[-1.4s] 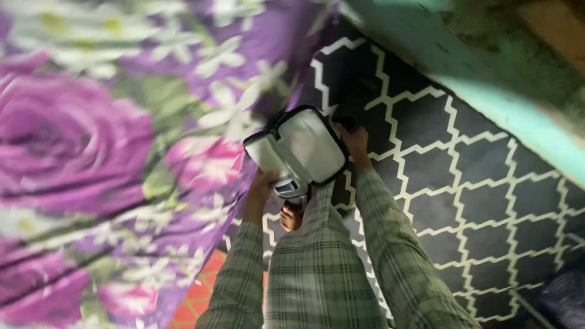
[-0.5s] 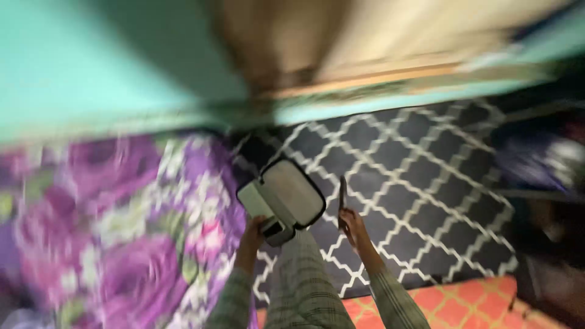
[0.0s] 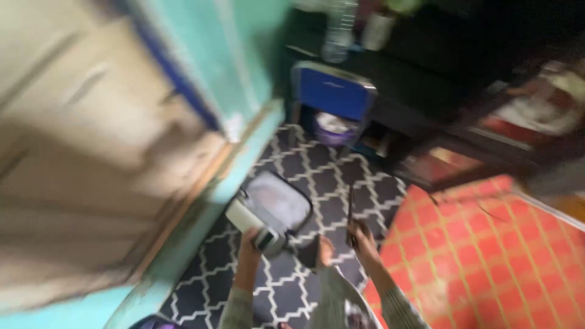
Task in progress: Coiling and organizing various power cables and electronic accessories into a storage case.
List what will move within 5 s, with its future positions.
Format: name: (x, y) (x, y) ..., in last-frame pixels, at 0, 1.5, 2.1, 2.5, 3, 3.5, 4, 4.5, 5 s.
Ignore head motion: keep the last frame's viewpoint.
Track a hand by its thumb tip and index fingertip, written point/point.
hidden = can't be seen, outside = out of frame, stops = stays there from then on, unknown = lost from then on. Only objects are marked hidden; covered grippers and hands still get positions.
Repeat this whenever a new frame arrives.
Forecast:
black zippered storage case with gray lining: (269, 210) (335, 105) (324, 86) (333, 81) (389, 88) (457, 198) (560, 249) outside outside
dark smartphone: (350, 214) (372, 75) (349, 88) (355, 50) hidden hidden hidden hidden hidden
left hand: (255, 232)/(256, 229) (319, 109)/(318, 109) (303, 78)/(306, 82) (312, 71)/(317, 76) (379, 67)/(383, 74) (446, 177)/(457, 162) (535, 221)/(571, 200) outside outside
right hand: (349, 226)/(347, 222) (363, 81)/(383, 78) (336, 96)/(358, 96) (375, 65)/(360, 74) (419, 99)/(422, 104) (488, 227)/(496, 234) outside outside outside

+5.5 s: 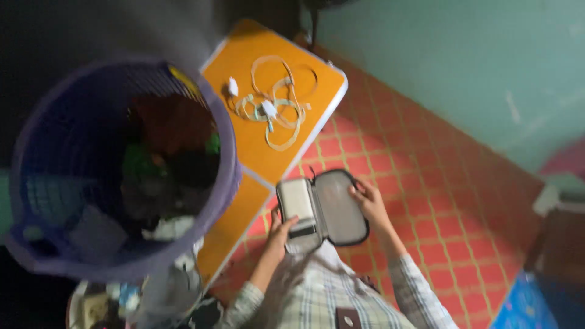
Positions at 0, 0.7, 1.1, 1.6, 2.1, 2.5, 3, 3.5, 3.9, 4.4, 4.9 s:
black zippered storage case with gray lining: (322, 210) (305, 166) (300, 155) (317, 130) (321, 117) (309, 101) (311, 100) (310, 91) stops
white charger with white cable: (268, 109) (268, 109) (268, 109) (268, 109) (268, 109) (268, 109) (258, 114) (278, 103) (332, 77) (383, 40) (318, 79)
left hand: (295, 219)/(284, 203) (296, 174)/(287, 174) (295, 164)/(285, 171) (308, 136)/(295, 138) (308, 121)/(297, 121) (284, 104)/(281, 95) (268, 120)/(253, 109) (285, 112)/(266, 99) (293, 117)/(294, 112) (306, 123)/(319, 123) (276, 88)/(275, 90)
right hand: (350, 189)/(349, 179) (315, 140)/(309, 132) (292, 134)/(287, 129) (323, 110)/(319, 106) (339, 100)/(341, 96) (332, 94)/(335, 91) (327, 112)/(338, 101) (295, 107)/(296, 103) (337, 67)/(333, 68) (395, 64)/(387, 62) (322, 87)/(318, 91)

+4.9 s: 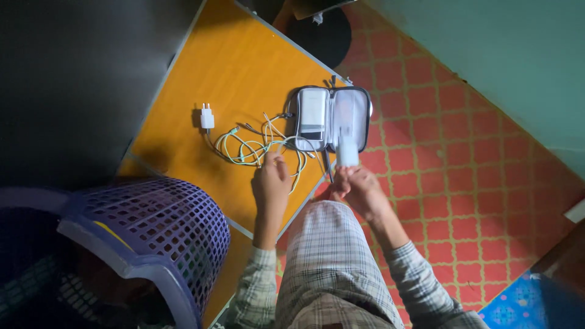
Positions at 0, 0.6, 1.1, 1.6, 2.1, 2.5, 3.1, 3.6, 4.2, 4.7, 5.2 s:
white charger with white cable: (347, 153) (345, 159) (385, 142) (377, 143) (415, 138) (353, 132) (314, 175) (277, 179) (253, 180) (239, 186) (256, 183)
left hand: (281, 158)/(279, 158) (341, 202)/(335, 193) (304, 158)/(301, 166) (342, 191)/(339, 182) (301, 158)/(300, 161) (336, 201)/(335, 200) (308, 180)/(303, 181) (279, 214)/(268, 202) (252, 199)/(251, 198) (239, 189)/(231, 185) (267, 186)/(251, 179)
right hand: (352, 168)/(345, 170) (346, 165)/(334, 171) (374, 169)/(365, 180) (370, 151)/(362, 155) (389, 167)/(377, 166) (354, 148)/(345, 156) (317, 187)/(310, 192) (287, 183)/(285, 191) (262, 199)/(263, 200) (242, 183)/(243, 180) (257, 178)/(257, 175)

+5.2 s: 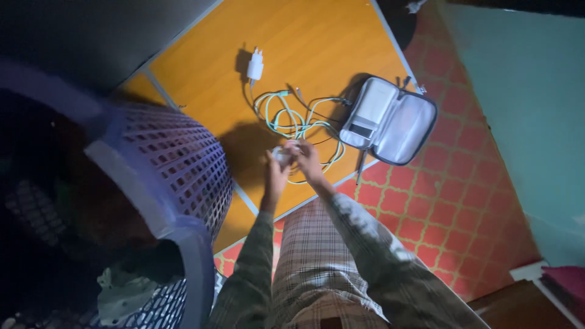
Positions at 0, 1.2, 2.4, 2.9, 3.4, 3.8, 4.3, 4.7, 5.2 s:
black zippered storage case with gray lining: (388, 119) (388, 119) (388, 119) (388, 119) (393, 136) (411, 139) (398, 160) (416, 152) (401, 162)
white charger with white cable: (282, 154) (310, 140) (259, 155) stops
left hand: (291, 161)/(276, 147) (311, 142)/(313, 137) (293, 163)/(280, 154) (344, 146)/(345, 148) (360, 161)/(350, 159) (382, 171)/(384, 160) (397, 178)/(384, 153) (376, 162)/(370, 153) (414, 179)/(392, 154)
right hand: (287, 150)/(286, 147) (319, 143)/(322, 136) (343, 173)/(352, 161) (360, 171)/(363, 172) (412, 152)/(423, 156) (398, 150)/(417, 142) (438, 172)/(450, 153) (400, 159)/(407, 152) (428, 165)/(425, 162)

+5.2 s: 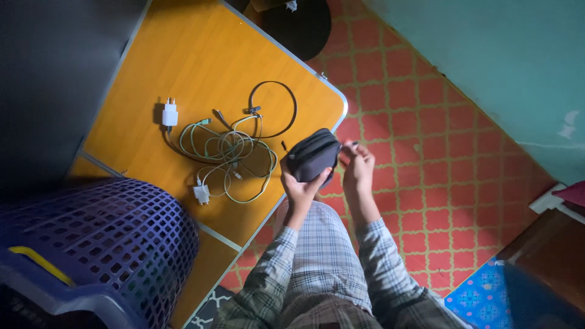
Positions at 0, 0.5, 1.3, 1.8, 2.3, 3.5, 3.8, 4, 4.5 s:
black zippered storage case with gray lining: (313, 155) (295, 142) (321, 166) (313, 146) (317, 125) (304, 124) stops
white charger with black cable: (169, 115) (169, 115) (169, 115) (169, 115) (169, 115) (166, 104) (135, 126) (112, 174) (234, 161)
left hand: (325, 167)/(300, 151) (267, 145)/(275, 135) (305, 159)/(296, 142) (273, 144)/(285, 142) (287, 123)/(275, 119) (145, 115)/(146, 109) (51, 145)/(39, 133) outside (36, 191)/outside
right hand: (352, 144)/(349, 143) (307, 183)/(302, 179) (358, 142)/(348, 142) (353, 123)/(349, 133) (355, 108)/(349, 112) (312, 146)/(323, 134) (270, 149)/(274, 130) (198, 190)/(184, 157) (240, 187)/(250, 189)

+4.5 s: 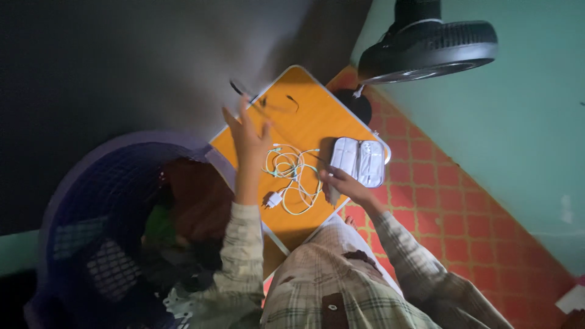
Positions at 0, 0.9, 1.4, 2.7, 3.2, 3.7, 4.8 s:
white charger with black cable: (315, 164) (358, 162) (331, 166) (340, 167) (351, 178) (351, 183) (343, 177)
left hand: (268, 120)/(250, 95) (341, 180)/(344, 180) (338, 175)/(336, 168) (334, 171)/(342, 187) (345, 187)/(348, 189) (344, 191)/(348, 193) (337, 186)/(342, 190)
right hand: (325, 172)/(326, 180) (357, 162)/(368, 153) (350, 187)/(344, 179) (349, 184)/(354, 186) (355, 179)/(345, 176) (359, 187)/(356, 168) (352, 197)/(341, 188)

